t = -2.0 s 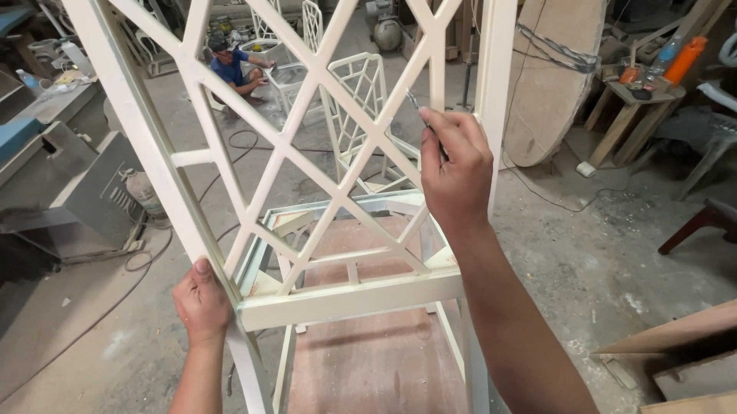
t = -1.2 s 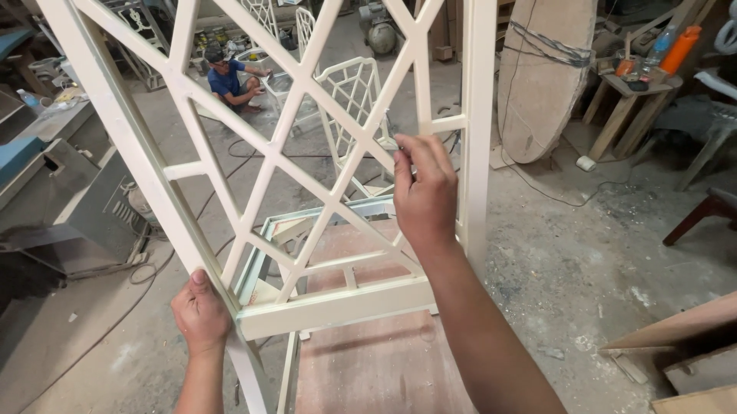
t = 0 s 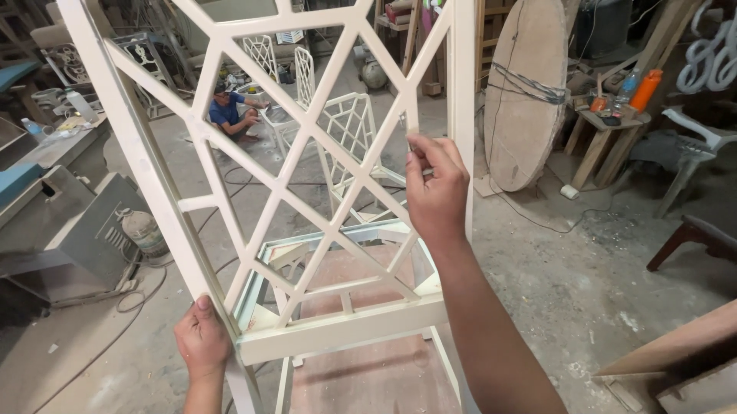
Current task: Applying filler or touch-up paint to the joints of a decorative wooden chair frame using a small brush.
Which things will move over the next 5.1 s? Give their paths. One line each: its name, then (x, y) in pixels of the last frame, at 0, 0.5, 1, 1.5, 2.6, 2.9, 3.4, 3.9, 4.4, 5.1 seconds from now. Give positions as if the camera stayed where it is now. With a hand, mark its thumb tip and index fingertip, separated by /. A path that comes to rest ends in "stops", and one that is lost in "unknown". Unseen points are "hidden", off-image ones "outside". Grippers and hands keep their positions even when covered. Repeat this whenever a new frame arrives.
small thin filler applicator tool: (410, 136) (411, 138) (406, 144) (402, 141) (456, 74) (396, 57) (364, 77) (357, 90) (354, 93) (337, 145)
right hand: (414, 155)/(407, 136) (419, 158)/(411, 137) (416, 162)/(407, 146) (415, 164)/(401, 144) (460, 93)/(452, 68) (402, 71)/(387, 49) (370, 96)/(362, 68) (362, 112)/(356, 83) (355, 123)/(352, 96) (340, 98)/(343, 90)

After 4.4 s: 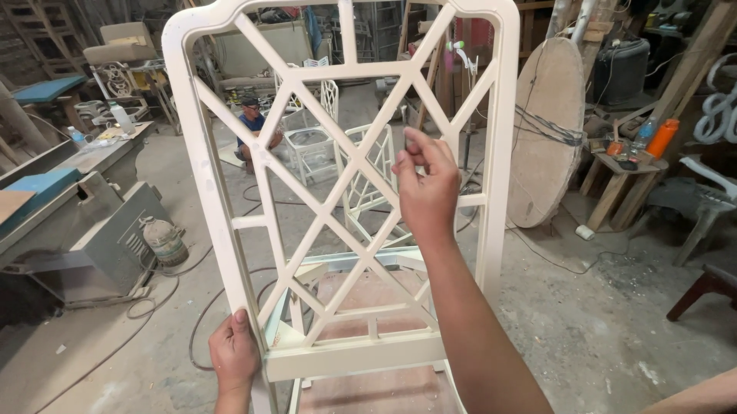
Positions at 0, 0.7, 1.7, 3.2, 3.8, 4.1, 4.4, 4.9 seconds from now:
cream lattice-back wooden chair frame: (365, 259) (366, 255) (372, 260) (373, 275) (369, 287) (370, 285) (373, 278) (373, 275)
small thin filler applicator tool: (405, 129) (387, 172) (418, 108) (407, 115) (406, 111) (405, 108) (446, 46) (357, 62)
left hand: (239, 311)/(239, 344) (239, 308)/(240, 340) (241, 317)/(246, 347) (242, 334)/(236, 363) (239, 340)/(231, 370) (237, 341)/(228, 373) (235, 338)/(231, 370) (240, 333)/(237, 364)
right hand: (404, 154)/(404, 131) (395, 132)/(397, 126) (423, 120)/(409, 103) (412, 133)/(402, 114) (412, 104)/(402, 126) (413, 118)/(410, 124) (466, 71)/(452, 55) (381, 69)/(365, 65)

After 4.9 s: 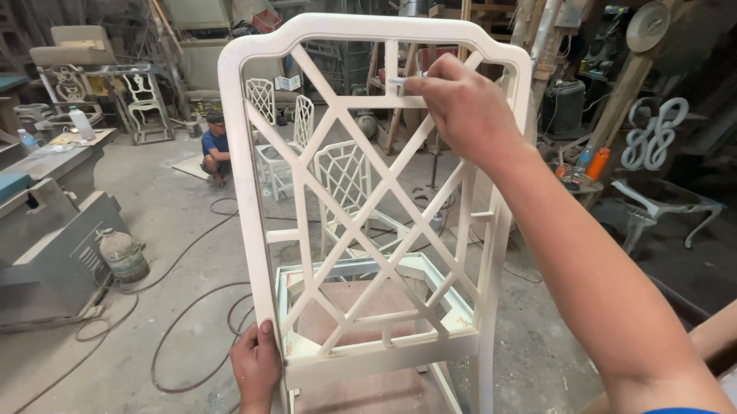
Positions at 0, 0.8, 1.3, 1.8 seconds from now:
small thin filler applicator tool: (403, 83) (394, 81) (415, 74) (378, 77)
right hand: (423, 89)/(408, 86) (426, 88)/(391, 89) (435, 84)/(418, 71) (396, 88)/(379, 75)

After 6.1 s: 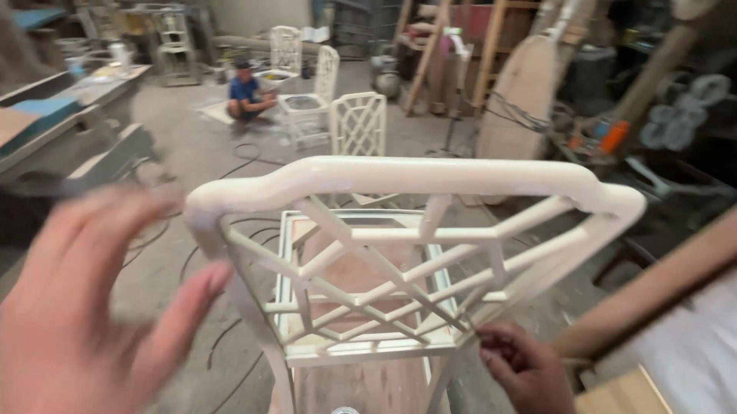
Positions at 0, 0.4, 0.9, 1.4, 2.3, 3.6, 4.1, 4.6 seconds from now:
cream lattice-back wooden chair frame: (386, 301) (363, 313) outside outside outside (297, 408) (285, 310) (228, 245)
small thin filler applicator tool: (470, 328) (526, 356) outside outside outside outside (339, 318) (325, 320)
left hand: (231, 251)/(177, 160) (237, 225)/(235, 202) (165, 409)/(175, 366) outside outside (176, 314)/(196, 282) (226, 200)/(232, 202) (229, 189)/(204, 205)
right hand: (483, 355)/(479, 334) (522, 376)/(531, 339) outside outside outside outside (333, 342)/(342, 329) (313, 299)/(316, 309)

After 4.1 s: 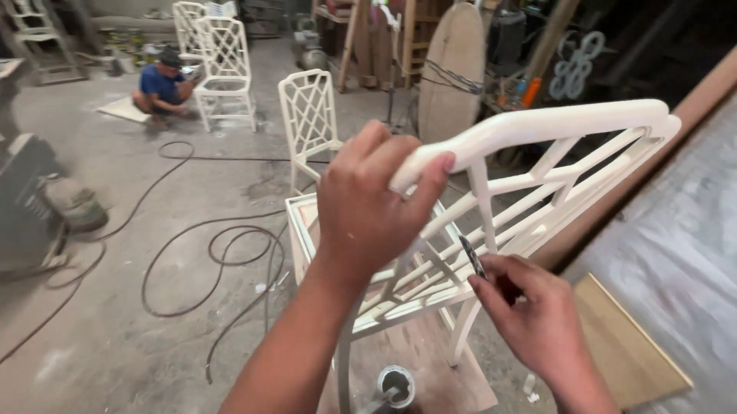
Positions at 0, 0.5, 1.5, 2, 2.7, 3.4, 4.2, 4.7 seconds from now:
cream lattice-back wooden chair frame: (443, 259) (354, 239) (355, 235) (352, 231) (355, 230) (354, 226) (344, 223) (347, 219)
small thin filler applicator tool: (473, 259) (456, 265) (449, 256) (450, 266) (451, 274) (450, 275) hidden hidden
left hand: (445, 155)/(421, 162) (438, 147)/(393, 169) (431, 145)/(390, 164) (432, 145)/(394, 160) (432, 145)/(390, 164) (432, 146)/(389, 162) (432, 147)/(390, 163) (432, 147)/(395, 158)
right hand: (475, 279)/(478, 267) (436, 251)/(434, 261) (430, 246)/(447, 274) (431, 253)/(460, 288) (431, 260)/(459, 292) (435, 256)/(460, 288) (459, 255)/(456, 271) (449, 253)/(450, 251)

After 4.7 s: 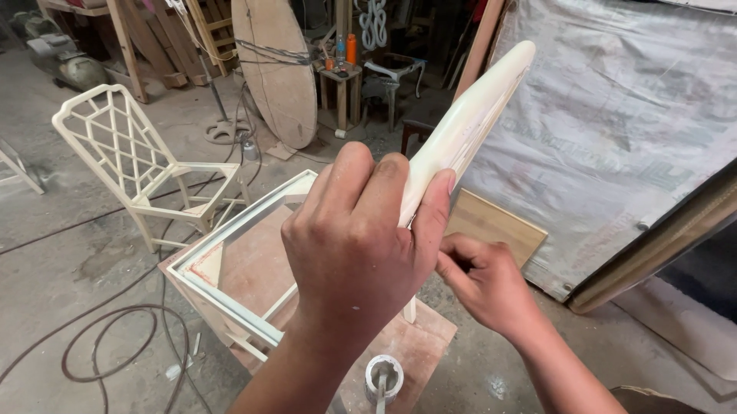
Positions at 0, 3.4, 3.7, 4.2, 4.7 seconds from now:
cream lattice-back wooden chair frame: (280, 259) (350, 279) stops
small thin filler applicator tool: hidden (412, 376) (398, 374) (392, 372) (387, 376)
long wooden stirring stick: (381, 396) outside outside outside outside
left hand: (442, 168)/(395, 196) outside outside outside outside
right hand: (436, 251)/(434, 248) (420, 379)/(420, 379) (401, 375)/(393, 376) (395, 371)/(386, 372) (393, 379)/(384, 380)

